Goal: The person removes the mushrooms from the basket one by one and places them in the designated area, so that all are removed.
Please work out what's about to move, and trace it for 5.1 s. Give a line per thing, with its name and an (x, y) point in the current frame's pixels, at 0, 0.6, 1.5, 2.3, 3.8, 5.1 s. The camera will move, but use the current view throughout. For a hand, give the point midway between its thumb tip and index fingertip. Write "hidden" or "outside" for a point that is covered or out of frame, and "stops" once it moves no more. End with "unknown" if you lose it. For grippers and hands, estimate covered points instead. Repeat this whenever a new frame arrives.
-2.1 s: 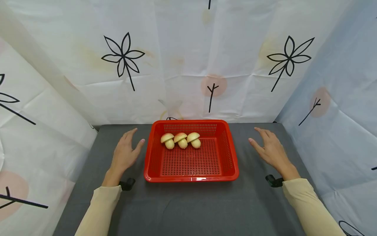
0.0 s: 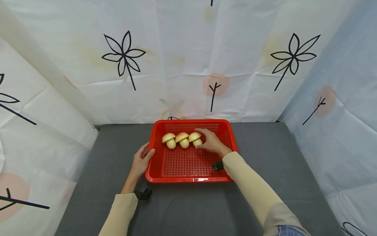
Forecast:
cream toy mushroom: (196, 139) (196, 140) (198, 140) (213, 133) (251, 140) (248, 141)
right hand: (194, 139) (194, 141) (195, 141) (211, 134) (251, 141) (250, 142)

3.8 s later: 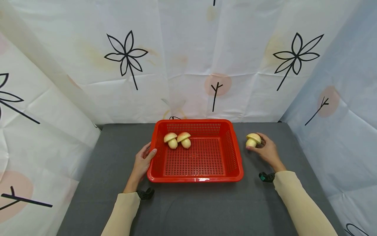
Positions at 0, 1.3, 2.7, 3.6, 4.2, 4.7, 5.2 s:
right hand: (253, 141) (252, 142) (249, 141) (249, 141) (252, 138) (249, 134) (231, 131)

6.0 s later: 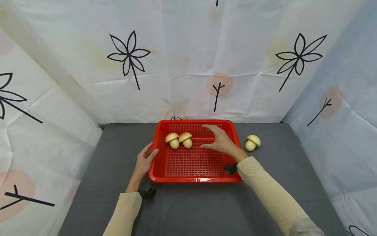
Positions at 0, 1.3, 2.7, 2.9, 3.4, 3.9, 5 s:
cream toy mushroom with reddish cap: (186, 140) (186, 141) (187, 144) (186, 143) (189, 140) (199, 136) (236, 132)
right hand: (201, 136) (181, 142) (184, 144) (183, 144) (185, 141) (196, 137) (234, 132)

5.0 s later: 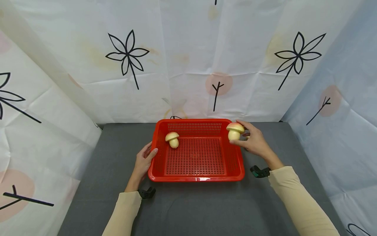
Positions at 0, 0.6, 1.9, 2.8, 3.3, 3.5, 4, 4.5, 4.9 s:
cream toy mushroom with reddish cap: (235, 131) (259, 133) (267, 142) stops
right hand: (233, 131) (258, 132) (267, 142) (267, 142) (266, 142) (267, 141) (268, 140) (261, 136) (253, 135)

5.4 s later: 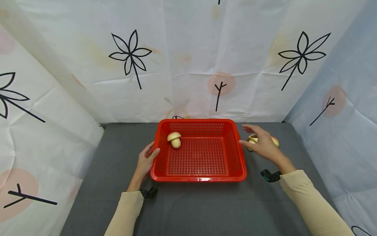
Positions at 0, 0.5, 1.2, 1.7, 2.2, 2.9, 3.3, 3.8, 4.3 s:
right hand: (242, 134) (224, 134) (203, 134) (189, 137) (180, 138) (174, 140) (172, 139) (171, 142) (169, 146)

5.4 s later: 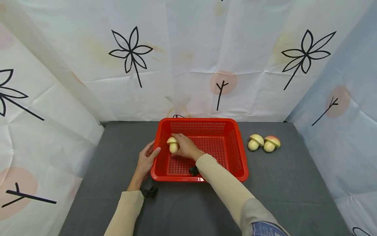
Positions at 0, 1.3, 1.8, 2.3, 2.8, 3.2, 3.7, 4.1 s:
cream toy mushroom: (173, 144) (179, 142) (188, 139) (201, 138) (212, 136) (221, 134) (233, 133) (243, 133)
right hand: (170, 145) (176, 144) (184, 141) (198, 139) (209, 137) (219, 135) (231, 134) (242, 133)

